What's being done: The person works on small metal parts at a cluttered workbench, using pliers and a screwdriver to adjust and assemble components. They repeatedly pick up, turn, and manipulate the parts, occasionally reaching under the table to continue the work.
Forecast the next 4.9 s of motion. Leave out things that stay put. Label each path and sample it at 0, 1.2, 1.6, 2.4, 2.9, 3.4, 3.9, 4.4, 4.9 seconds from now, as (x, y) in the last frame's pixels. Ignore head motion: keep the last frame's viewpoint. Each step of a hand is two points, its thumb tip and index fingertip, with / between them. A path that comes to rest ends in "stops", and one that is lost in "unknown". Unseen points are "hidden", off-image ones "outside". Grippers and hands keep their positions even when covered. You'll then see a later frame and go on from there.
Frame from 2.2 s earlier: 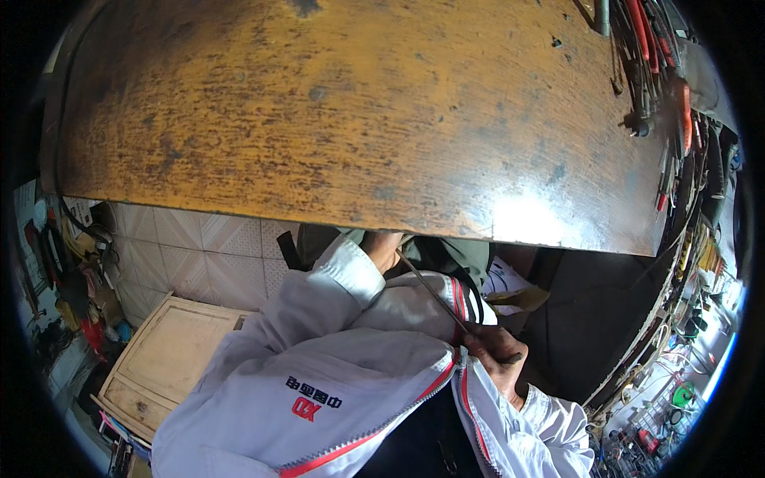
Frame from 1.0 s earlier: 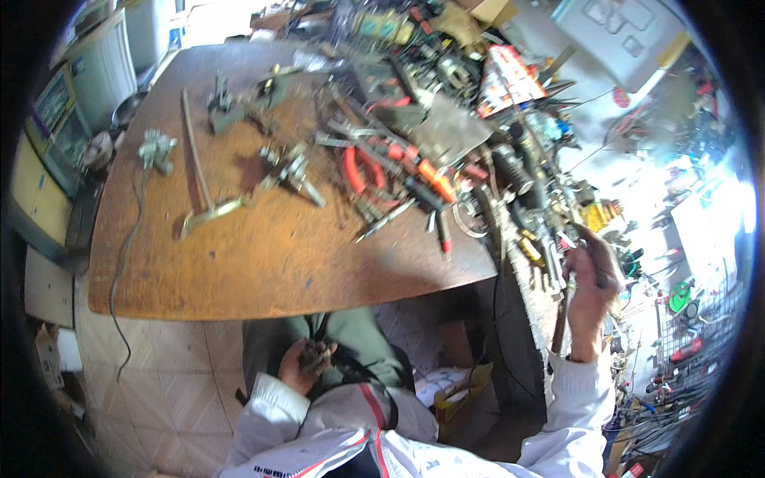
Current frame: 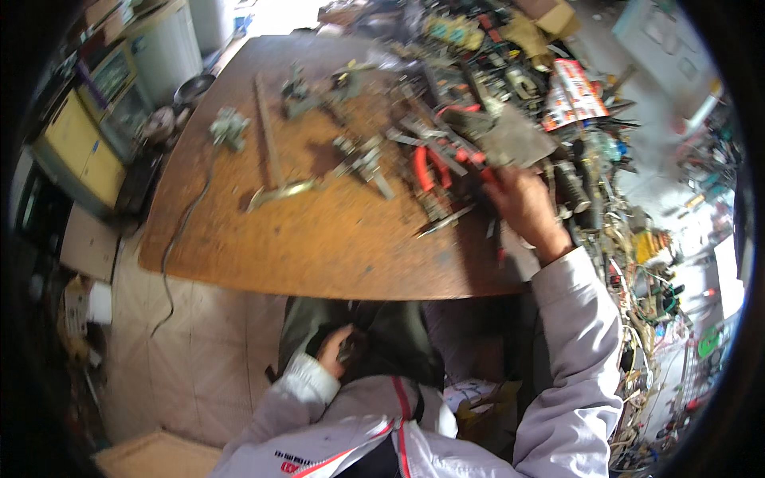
small metal valve part: (350, 348) (362, 348) (362, 349) (362, 351) (367, 354) (365, 353) (366, 354) (367, 356) (344, 379)
orange-handled screwdriver: (478, 165) (417, 393) (418, 393) (416, 390) (410, 393) (413, 394) (414, 398) (416, 398) (432, 374)
left hand: (345, 327)/(355, 333) (357, 318)/(359, 341) (357, 318)/(359, 341) (358, 322)/(363, 343) (364, 329)/(371, 340) (368, 329)/(374, 333) (374, 334)/(372, 346) (369, 330)/(370, 343) (325, 341)/(335, 343)
right hand: (493, 191)/(504, 185) (441, 410)/(431, 392) (440, 407)/(431, 391) (437, 404)/(427, 392) (428, 409)/(418, 397) (434, 413)/(426, 401) (433, 417)/(424, 403) (436, 417)/(428, 403) (441, 395)/(434, 382)

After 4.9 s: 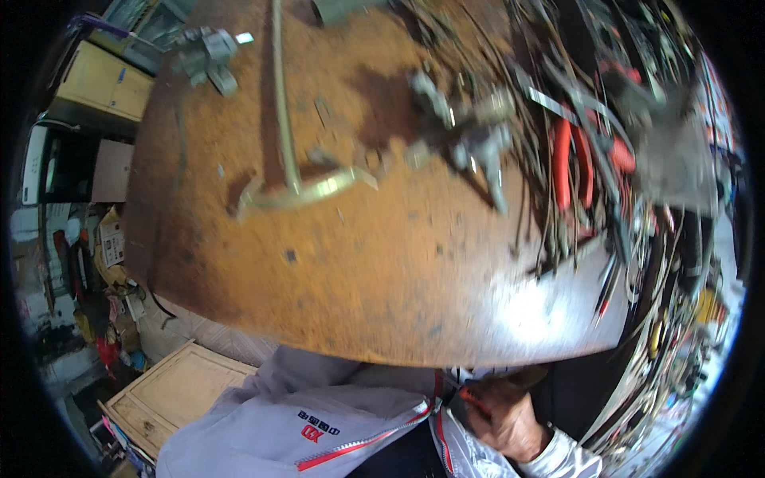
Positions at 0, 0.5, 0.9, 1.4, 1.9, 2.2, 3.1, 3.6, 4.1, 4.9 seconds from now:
small metal valve part: (377, 359) (337, 391) (215, 370) (197, 301) (204, 312) (202, 309) (206, 314) (205, 311) (204, 310) (223, 325)
orange-handled screwdriver: (469, 398) (446, 453) outside (122, 408) (120, 403) (114, 396) (97, 365) (100, 366) (95, 368) (113, 374)
left hand: (366, 300)/(378, 298) (328, 369)/(342, 365) (194, 351)/(214, 324) (184, 304)/(206, 300) (206, 334)/(217, 314) (200, 320)/(217, 309) (199, 315)/(225, 304) (199, 314)/(225, 307) (199, 313)/(225, 308) (222, 333)/(238, 325)
right hand: (469, 411)/(468, 396) (488, 464)/(474, 442) outside (134, 476)/(147, 444) (127, 461)/(139, 429) (120, 464)/(124, 423) (91, 422)/(98, 381) (93, 423)/(102, 381) (85, 416)/(100, 384) (100, 419)/(113, 390)

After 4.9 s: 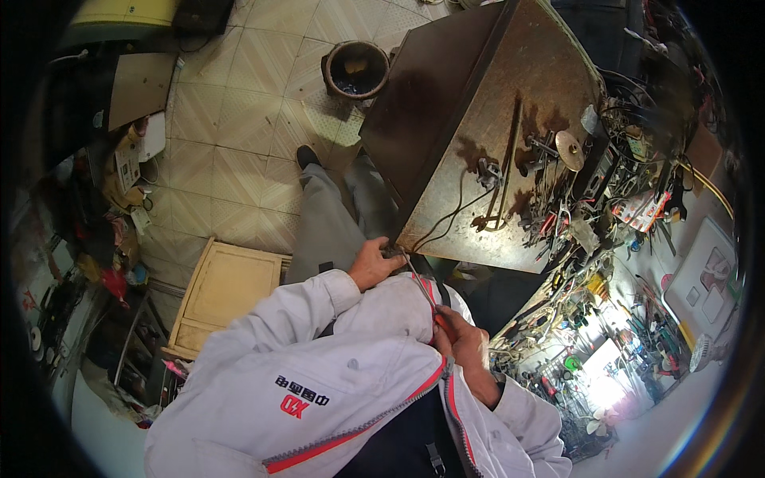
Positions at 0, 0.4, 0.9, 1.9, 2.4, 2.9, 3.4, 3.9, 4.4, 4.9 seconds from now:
small metal valve part: (392, 251) (396, 256) (396, 259) (394, 262) (395, 262) (395, 257) (396, 261) (397, 264) (395, 259) (371, 241)
orange-handled screwdriver: (430, 302) (434, 300) (429, 299) (431, 298) (432, 298) (438, 300) (434, 299) (433, 303) (433, 303) (522, 263)
left hand: (405, 257)/(397, 249) (408, 262)/(398, 254) (405, 264)/(396, 258) (406, 267)/(393, 258) (409, 266)/(395, 257) (409, 260)/(393, 258) (410, 264)/(397, 258) (409, 268)/(399, 259) (406, 262)/(393, 257) (387, 251)/(381, 242)
right hand: (434, 327)/(439, 307) (440, 327)/(444, 306) (439, 337)/(442, 311) (443, 350)/(442, 313) (452, 352)/(446, 315) (449, 334)/(451, 308) (440, 331)/(443, 313) (441, 337)/(444, 319) (438, 329)/(440, 311) (503, 277)/(516, 264)

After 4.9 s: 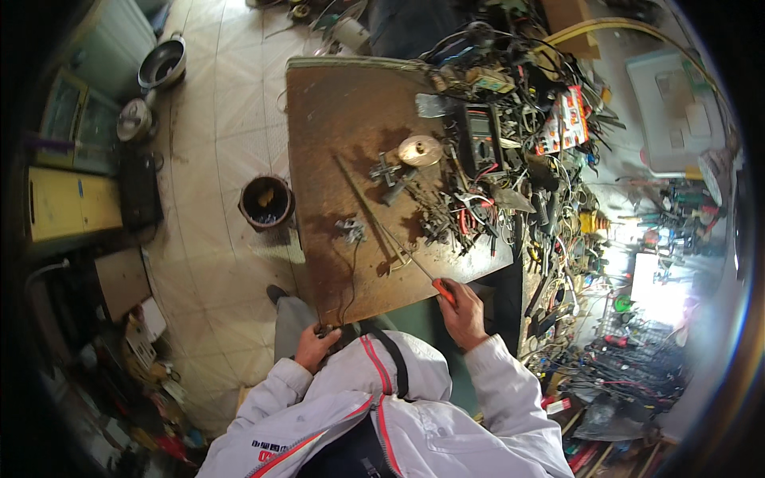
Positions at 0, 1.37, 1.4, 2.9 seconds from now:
small metal valve part: (323, 331) (301, 330) (303, 327) (316, 322)
orange-handled screwdriver: (430, 278) (410, 231) stops
left hand: (339, 333)/(334, 328) (309, 315)/(302, 312) (307, 314)/(300, 311) (328, 315)/(316, 311)
right hand: (439, 299)/(443, 280) (443, 322)/(444, 315) (444, 322)/(445, 315) (593, 215)/(595, 213)

